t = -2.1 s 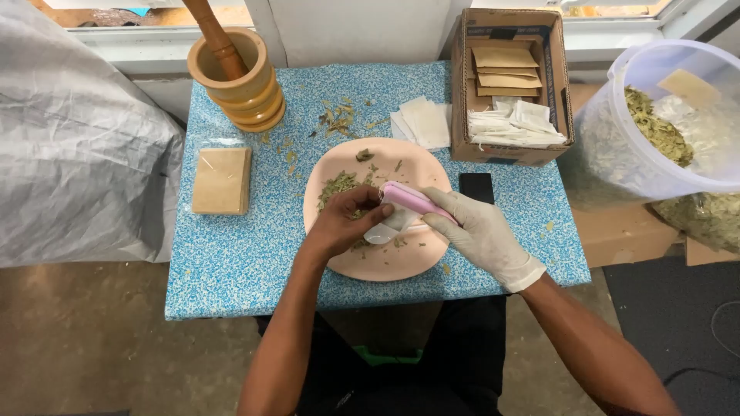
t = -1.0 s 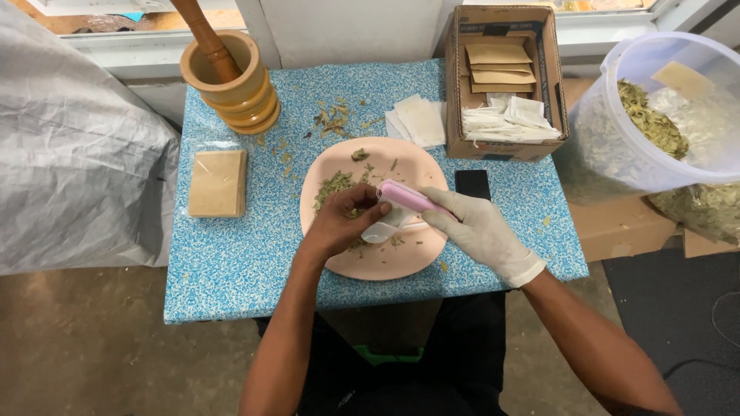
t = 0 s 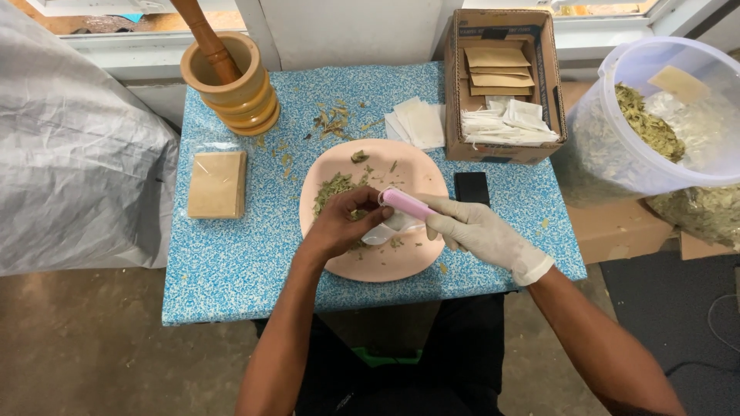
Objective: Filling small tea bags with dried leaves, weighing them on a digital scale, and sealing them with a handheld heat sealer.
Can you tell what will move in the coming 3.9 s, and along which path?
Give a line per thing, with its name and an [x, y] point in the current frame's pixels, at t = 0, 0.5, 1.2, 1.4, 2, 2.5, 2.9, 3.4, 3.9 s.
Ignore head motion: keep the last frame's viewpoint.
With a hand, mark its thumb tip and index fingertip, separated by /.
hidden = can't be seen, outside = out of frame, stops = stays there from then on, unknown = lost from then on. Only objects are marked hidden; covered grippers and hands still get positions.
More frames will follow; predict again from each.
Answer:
pink handheld heat sealer: [419, 210] [452, 208] [525, 202] [519, 201] [526, 204] stops
small white tea bag: [394, 218] [396, 202] [367, 176] [366, 179] [374, 189] [358, 190] [359, 189] [358, 195] [403, 178]
left hand: [390, 214]/[388, 209] [385, 209]/[382, 208] [356, 182]/[359, 179] [354, 185]/[357, 180] [363, 194]/[363, 183] [355, 197]/[358, 186] [356, 196]/[359, 186] [361, 199]/[361, 188] [362, 199]/[364, 188]
right hand: [429, 213]/[416, 195] [445, 225]/[447, 196] [514, 218]/[536, 196] [507, 220]/[533, 195] [418, 187]/[389, 191] [358, 192]/[357, 180] [364, 193]/[368, 186] [357, 198]/[347, 181] [397, 173]/[393, 160]

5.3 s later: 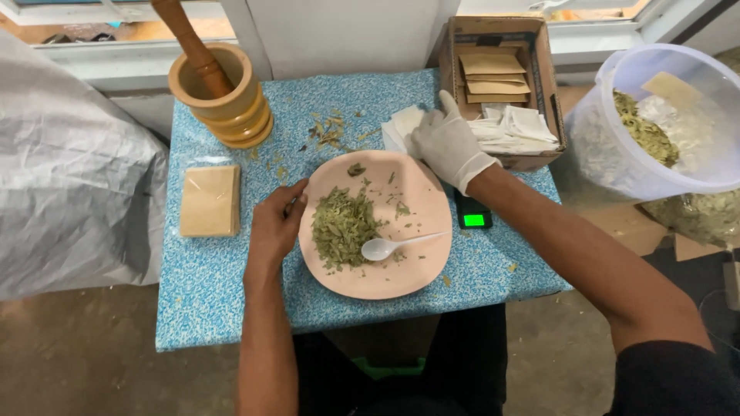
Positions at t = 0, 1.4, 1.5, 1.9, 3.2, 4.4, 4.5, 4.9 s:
small white tea bag: [407, 122] [362, 186] [361, 186] [364, 194] [351, 199] [332, 255] [290, 232] [310, 196]
left hand: [301, 192]/[305, 178] [372, 205]/[365, 165] [367, 194]/[364, 175] [362, 198]/[364, 189] [345, 198]/[347, 192] [330, 259]/[331, 252] [287, 238]/[292, 230] [308, 197]/[310, 193]
right hand: [420, 137]/[423, 133] [369, 188]/[362, 150] [370, 188]/[365, 153] [383, 163]/[371, 164] [362, 193]/[346, 179] [429, 220]/[432, 218] [430, 225]/[427, 212] [412, 275]/[419, 263]

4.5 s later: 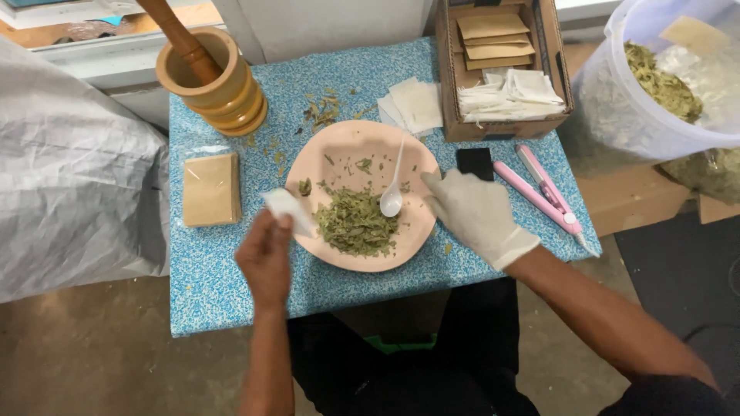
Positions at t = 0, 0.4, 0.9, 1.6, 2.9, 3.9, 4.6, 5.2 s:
small white tea bag: [289, 211] [307, 175] [305, 209] [320, 158] [303, 170] [346, 190] [330, 176] [327, 175]
white plastic spoon: [394, 186] [394, 186] [394, 186] [391, 183] [418, 215] [380, 159] [398, 158] [411, 184]
left hand: [285, 218]/[290, 210] [304, 176]/[307, 173] [303, 212]/[305, 206] [311, 161]/[317, 158] [291, 168]/[303, 162] [334, 188]/[338, 176] [318, 180]/[321, 169] [315, 180]/[317, 163]
right hand: [431, 198]/[428, 186] [415, 250]/[422, 238] [430, 201]/[426, 195] [388, 165]/[401, 166] [437, 211]/[436, 209] [406, 143]/[414, 147] [425, 151]/[428, 158] [430, 174]/[442, 182]

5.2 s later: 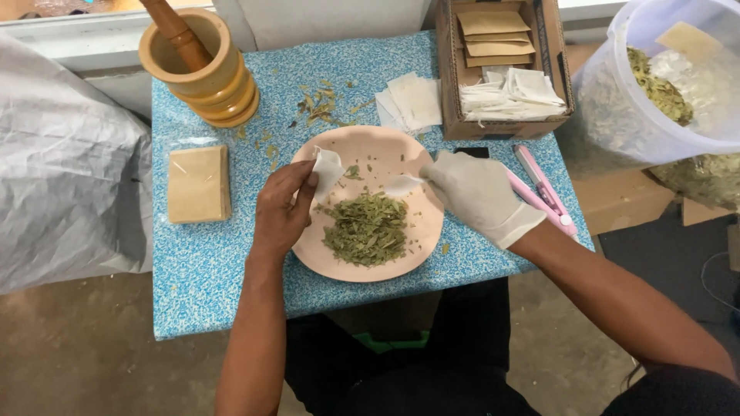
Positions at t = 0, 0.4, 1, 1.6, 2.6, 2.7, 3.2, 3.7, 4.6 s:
small white tea bag: [326, 172] [326, 171] [325, 171] [325, 172] [297, 161] [296, 159] [292, 159] [292, 158] [269, 154]
white plastic spoon: [410, 181] [404, 189] [422, 169] [399, 194] [404, 170] [404, 172] [405, 184] [407, 177] [323, 176]
left hand: [313, 177]/[316, 160] [312, 176]/[315, 160] [310, 176]/[313, 159] [311, 175]/[316, 159] [283, 165]/[290, 151] [281, 165]/[288, 151] [276, 164]/[284, 147] [275, 164]/[284, 147] [258, 164]/[260, 148]
right hand: [431, 172]/[443, 181] [421, 186]/[417, 180] [445, 160]/[454, 169] [414, 190]/[413, 185] [427, 168]/[427, 171] [429, 170]/[433, 170] [427, 178]/[433, 182] [428, 173]/[431, 173] [338, 169]/[334, 171]

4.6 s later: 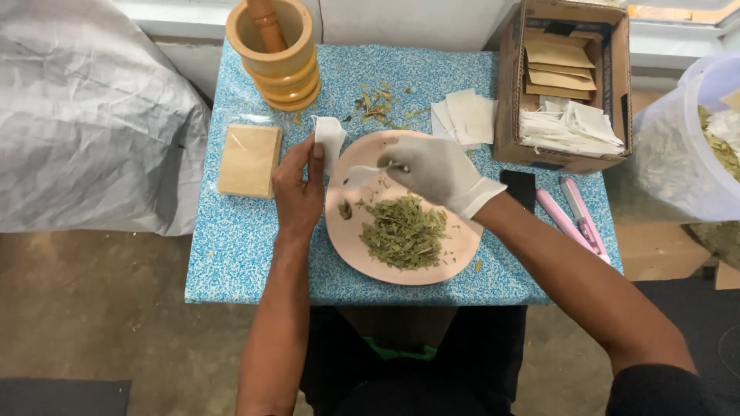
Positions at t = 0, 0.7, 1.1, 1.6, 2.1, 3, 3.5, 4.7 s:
white plastic spoon: [371, 172] [375, 214] [365, 198] [385, 156] [383, 176] [412, 195] [431, 227] [467, 217]
right hand: [387, 168]/[382, 169] [394, 198]/[383, 199] [384, 187]/[372, 185] [407, 155]/[396, 150] [397, 167]/[388, 167] [432, 180]/[424, 180] [456, 217]/[443, 211] [493, 207]/[482, 207]

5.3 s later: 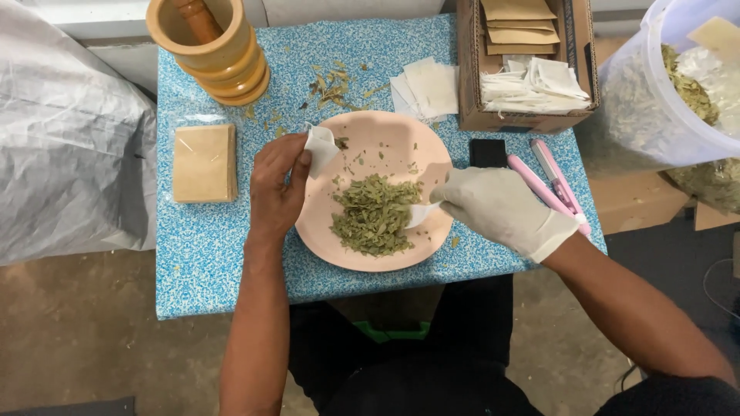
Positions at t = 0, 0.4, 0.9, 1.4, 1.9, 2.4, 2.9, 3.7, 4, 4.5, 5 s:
small white tea bag: [320, 148] [329, 153] [351, 170] [355, 174] [350, 168] [346, 162] [348, 164] [353, 172] [330, 153] [336, 157] [340, 157]
white plastic spoon: [424, 211] [425, 194] [425, 162] [385, 144] [431, 155] [435, 190] [417, 193] [415, 153] [426, 177] [431, 161] [415, 189]
left hand: [306, 150]/[314, 137] [316, 155]/[320, 143] [341, 170]/[344, 162] [343, 173]/[350, 163] [339, 168]/[344, 157] [334, 162]/[338, 151] [334, 162]/[341, 149] [340, 168]/[350, 158] [319, 156]/[321, 145] [325, 159]/[326, 149] [328, 160]/[331, 149]
right hand: [446, 206]/[446, 208] [451, 190]/[450, 189] [452, 160]/[447, 158] [433, 128]/[429, 147] [461, 144]/[466, 159] [461, 181]/[465, 189] [434, 193]/[426, 184] [444, 152]/[441, 148] [453, 172]/[452, 173] [461, 147]/[466, 166] [434, 185]/[429, 184]

